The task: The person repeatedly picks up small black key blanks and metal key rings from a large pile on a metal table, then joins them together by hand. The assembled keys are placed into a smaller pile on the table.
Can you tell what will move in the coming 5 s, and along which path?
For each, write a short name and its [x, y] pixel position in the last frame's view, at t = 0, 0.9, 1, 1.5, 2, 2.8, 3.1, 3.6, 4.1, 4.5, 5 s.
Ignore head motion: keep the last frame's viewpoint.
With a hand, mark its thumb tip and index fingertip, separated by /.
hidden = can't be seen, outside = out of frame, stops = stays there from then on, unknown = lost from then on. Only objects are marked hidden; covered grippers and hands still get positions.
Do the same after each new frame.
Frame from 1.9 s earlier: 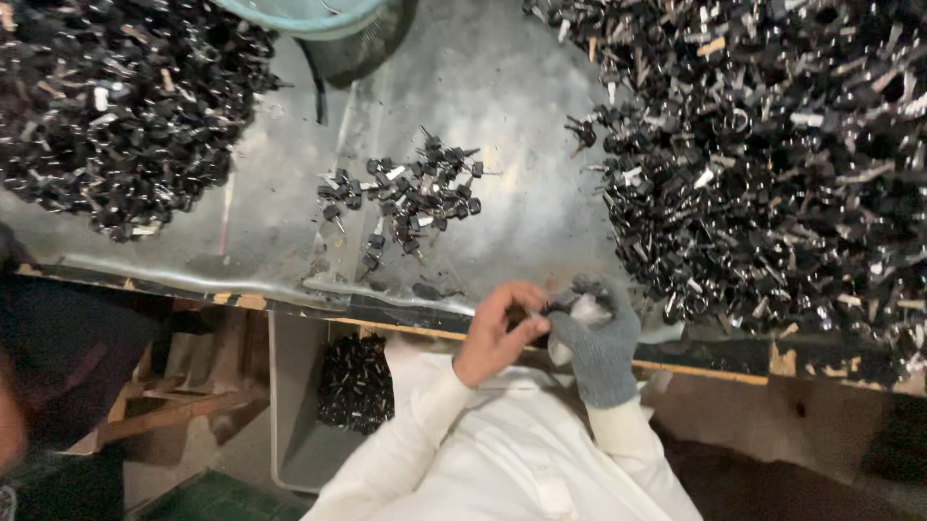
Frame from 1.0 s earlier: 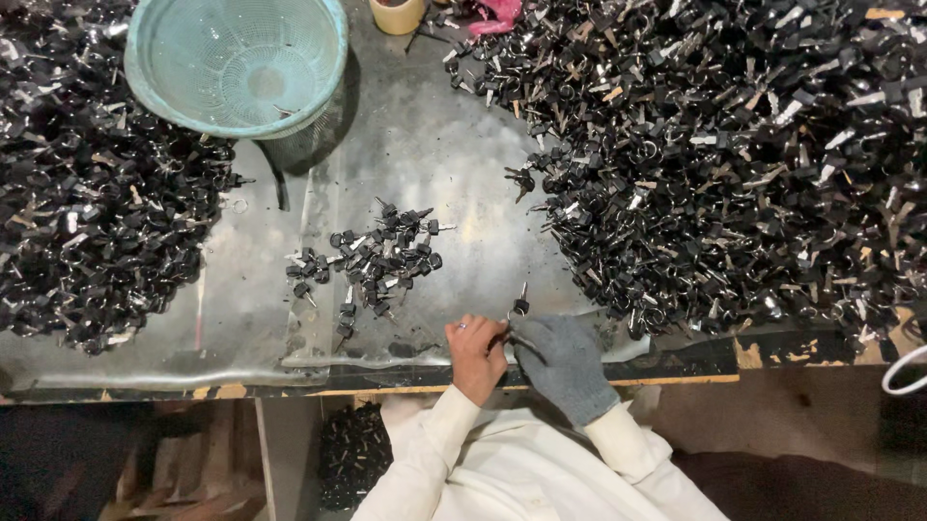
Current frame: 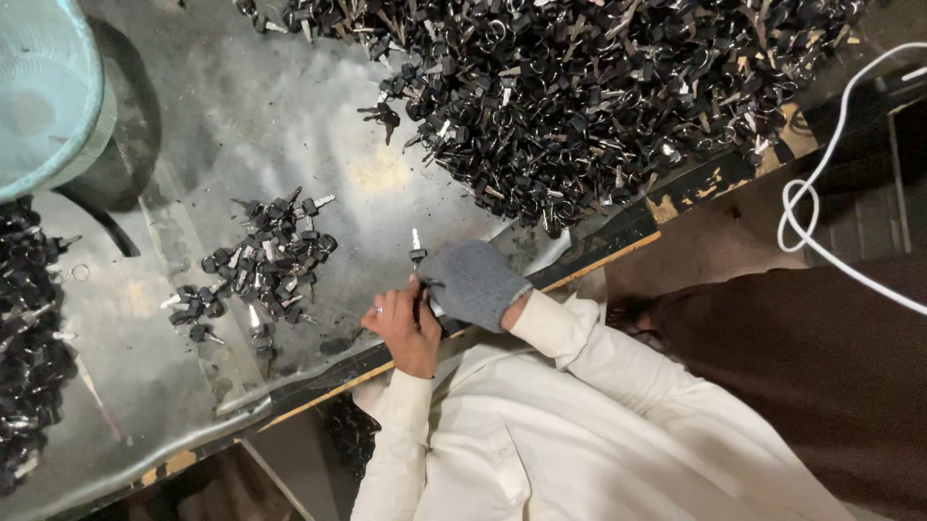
small tape-wrapped hand tool: [435, 302] [497, 304] [484, 300] [492, 256] [456, 292] [462, 286] [484, 290] [489, 249] [459, 291] [460, 284] [439, 310]
black-headed keys on a ring: [382, 116] [480, 310] [446, 320] [478, 262] [443, 274] [431, 274] [459, 298] [456, 274] [447, 268] [438, 268] [435, 264]
left hand: [420, 295]/[417, 280] [469, 328]/[475, 302] [439, 335]/[452, 310] [466, 288]/[471, 260] [436, 300]/[436, 290] [419, 291]/[420, 269] [462, 315]/[448, 301] [447, 302]/[451, 281] [433, 294]/[432, 286] [430, 288]/[422, 277] [420, 299]/[425, 279]
right hand: [426, 293]/[434, 285] [478, 327]/[477, 289] [477, 318]/[472, 287] [481, 266]/[487, 223] [457, 301]/[454, 278] [460, 296]/[452, 267] [464, 316]/[469, 276] [462, 261]/[477, 224] [458, 300]/[453, 272] [450, 291]/[446, 270] [441, 301]/[440, 285]

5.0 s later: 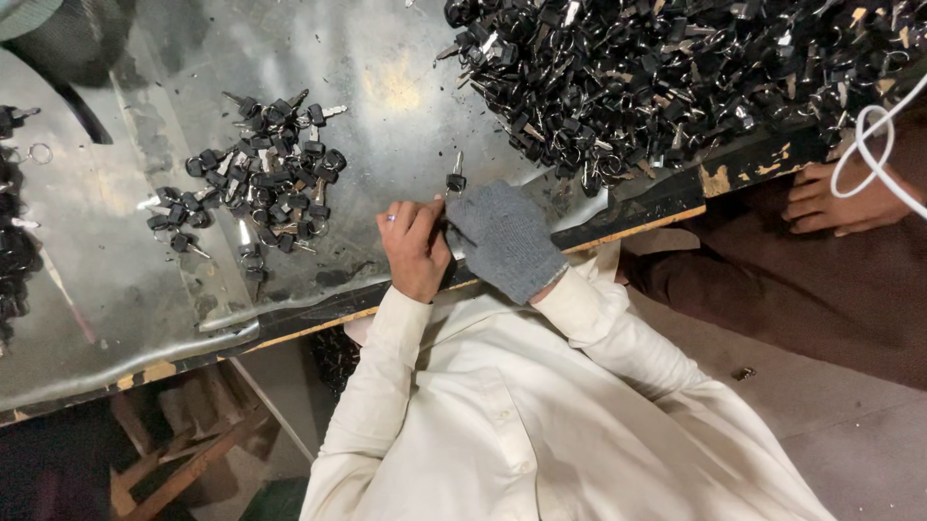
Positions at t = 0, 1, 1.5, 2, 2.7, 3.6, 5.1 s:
small tape-wrapped hand tool: [455, 243] [481, 235] [487, 214] [482, 235] [508, 203] [486, 245] [532, 238]
black-headed keys on a ring: [453, 187] [467, 190] [468, 182] [471, 208] [483, 196] [450, 197] [493, 251]
left hand: [432, 226]/[442, 204] [446, 230]/[444, 196] [452, 231]/[433, 201] [461, 250]/[438, 213] [457, 240]/[469, 201] [446, 218]/[444, 202] [478, 264]/[478, 244]
right hand: [458, 233]/[460, 214] [493, 251]/[485, 214] [475, 233]/[475, 219] [475, 257]/[466, 232] [502, 223]/[517, 160] [482, 249]/[480, 221] [496, 266]/[513, 216]

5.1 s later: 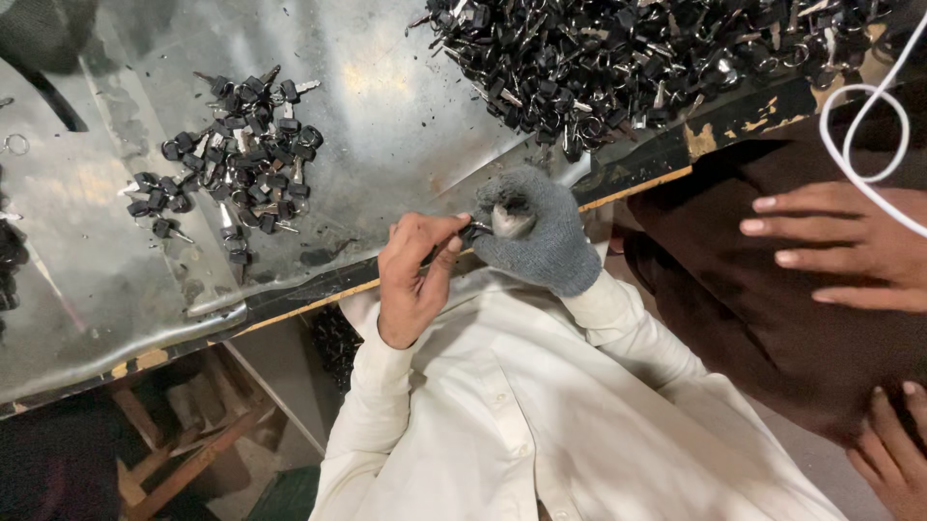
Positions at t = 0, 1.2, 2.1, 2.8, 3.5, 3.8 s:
small tape-wrapped hand tool: [510, 216] [521, 239] [475, 212] [465, 221] [479, 266] [487, 212]
black-headed keys on a ring: [472, 230] [486, 267] [438, 171] [438, 173] [429, 198] [447, 208]
left hand: [457, 243]/[456, 224] [485, 290]/[475, 259] [431, 203]/[430, 184] [427, 200]/[424, 184] [423, 210]/[413, 191] [433, 235]/[424, 214]
right hand: [476, 245]/[490, 195] [485, 256]/[492, 222] [469, 220]/[469, 191] [466, 231]/[458, 205] [461, 288]/[464, 238] [459, 244]/[468, 200]

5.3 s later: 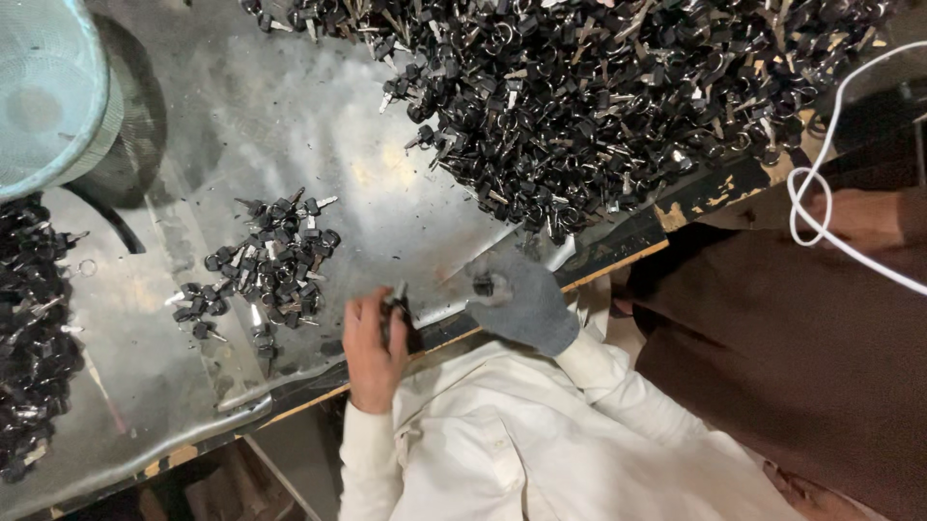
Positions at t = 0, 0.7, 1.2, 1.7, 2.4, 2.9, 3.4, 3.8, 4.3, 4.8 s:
small tape-wrapped hand tool: [490, 287] [474, 282] [469, 287] [437, 298] [447, 301] [446, 297] [433, 320] [437, 318] [453, 309] [443, 299]
black-headed keys on a ring: [395, 302] [447, 257] [442, 268] [436, 262] [425, 271] [433, 274] [431, 274] [419, 268] [412, 283] [416, 280]
left hand: [396, 312]/[388, 285] [441, 278]/[436, 268] [436, 287]/[431, 276] [425, 294]/[426, 272] [421, 294]/[407, 274] [423, 301]/[406, 281] [425, 310]/[404, 288] [427, 293]/[430, 261] [418, 300]/[413, 294] [417, 296]/[409, 288]
right hand: [473, 304]/[477, 275] [462, 292]/[467, 264] [460, 296]/[454, 271] [438, 294]/[427, 280] [446, 310]/[436, 285] [434, 302]/[424, 281] [428, 314]/[419, 294] [442, 325]/[434, 308] [451, 318]/[445, 291] [434, 304]/[427, 284]

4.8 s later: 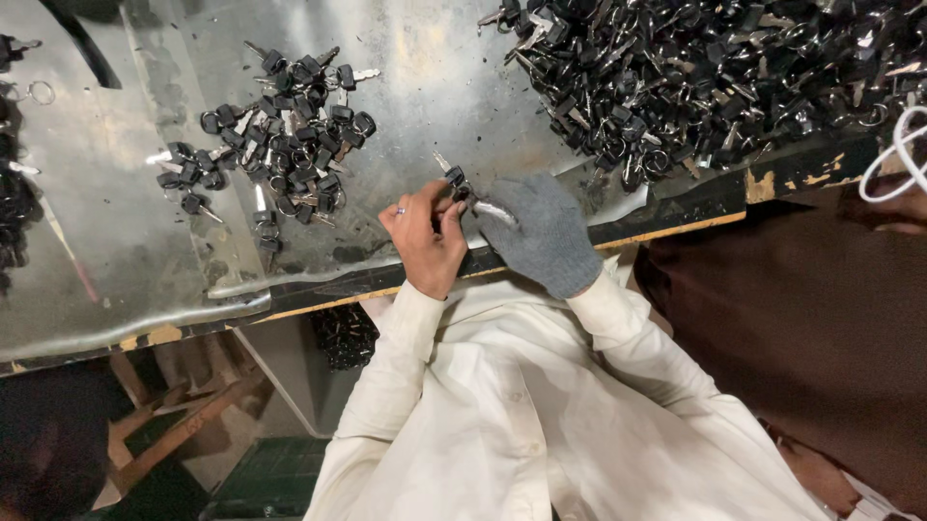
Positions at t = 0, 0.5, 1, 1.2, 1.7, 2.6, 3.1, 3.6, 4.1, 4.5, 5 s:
small tape-wrapped hand tool: [494, 213] [468, 232] [550, 217] [552, 207] [571, 227] [514, 221] [518, 210] [521, 226] [516, 208] [500, 212] [495, 221]
black-headed keys on a ring: [456, 182] [457, 176] [399, 166] [372, 162] stops
black-headed keys on a ring: hidden hidden hidden [548, 22] [526, 232] [509, 164] [509, 165] [479, 163] [490, 170] [477, 172] [476, 177]
left hand: [456, 203]/[449, 190] [453, 216]/[456, 203] [437, 104]/[441, 58] [544, 71]/[581, 4] [548, 250]/[555, 234] [490, 202]/[499, 196] [489, 194]/[490, 187] [474, 199]/[451, 163] [471, 209]/[467, 183] [471, 209]/[457, 181] [481, 234]/[472, 202]
right hand: [481, 216]/[479, 190] [467, 220]/[464, 200] [528, 231]/[558, 179] [533, 228]/[559, 168] [561, 226]/[592, 163] [516, 210]/[517, 188] [512, 209]/[515, 186] [518, 236]/[518, 209] [507, 212]/[501, 188] [501, 227]/[493, 198] [492, 218]/[482, 200]

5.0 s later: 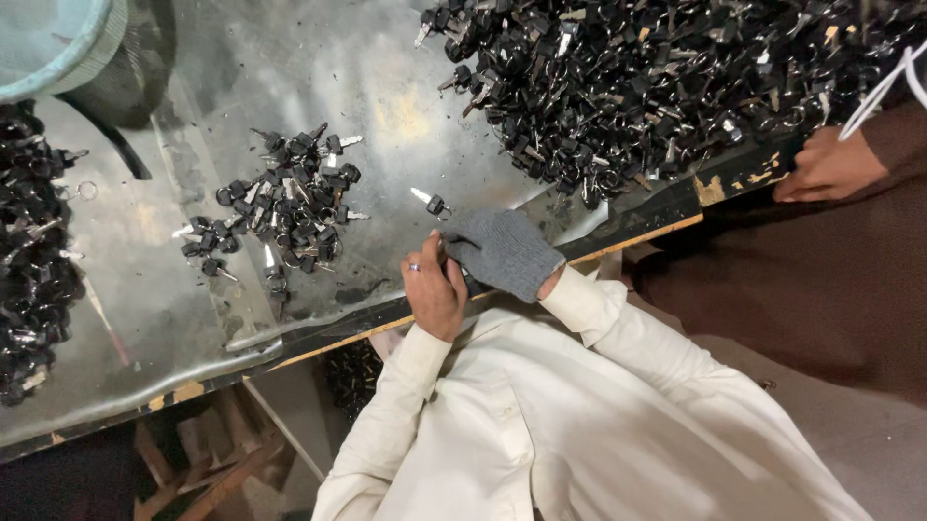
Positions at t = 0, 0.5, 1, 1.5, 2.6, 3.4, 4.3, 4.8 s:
small tape-wrapped hand tool: [453, 246] [484, 223] [495, 248] [499, 276] [480, 219] [447, 239] [431, 262] [480, 249]
black-headed keys on a ring: [437, 210] [392, 180] [339, 147] stops
black-headed keys on a ring: [461, 80] [461, 80] [474, 259] [481, 282] [451, 195] [431, 192] [432, 218] [454, 254]
left hand: [447, 261]/[432, 232] [425, 69]/[454, 34] [462, 265]/[456, 250] [475, 285]/[473, 271] [448, 222]/[443, 214] [429, 240]/[430, 207] [422, 249]/[400, 221] [451, 266]/[440, 240]
right hand: [450, 243]/[439, 228] [474, 248]/[486, 192] [483, 269]/[486, 227] [486, 292]/[476, 242] [469, 235]/[475, 214] [438, 220]/[439, 207] [438, 261]/[426, 234] [465, 270]/[465, 220]

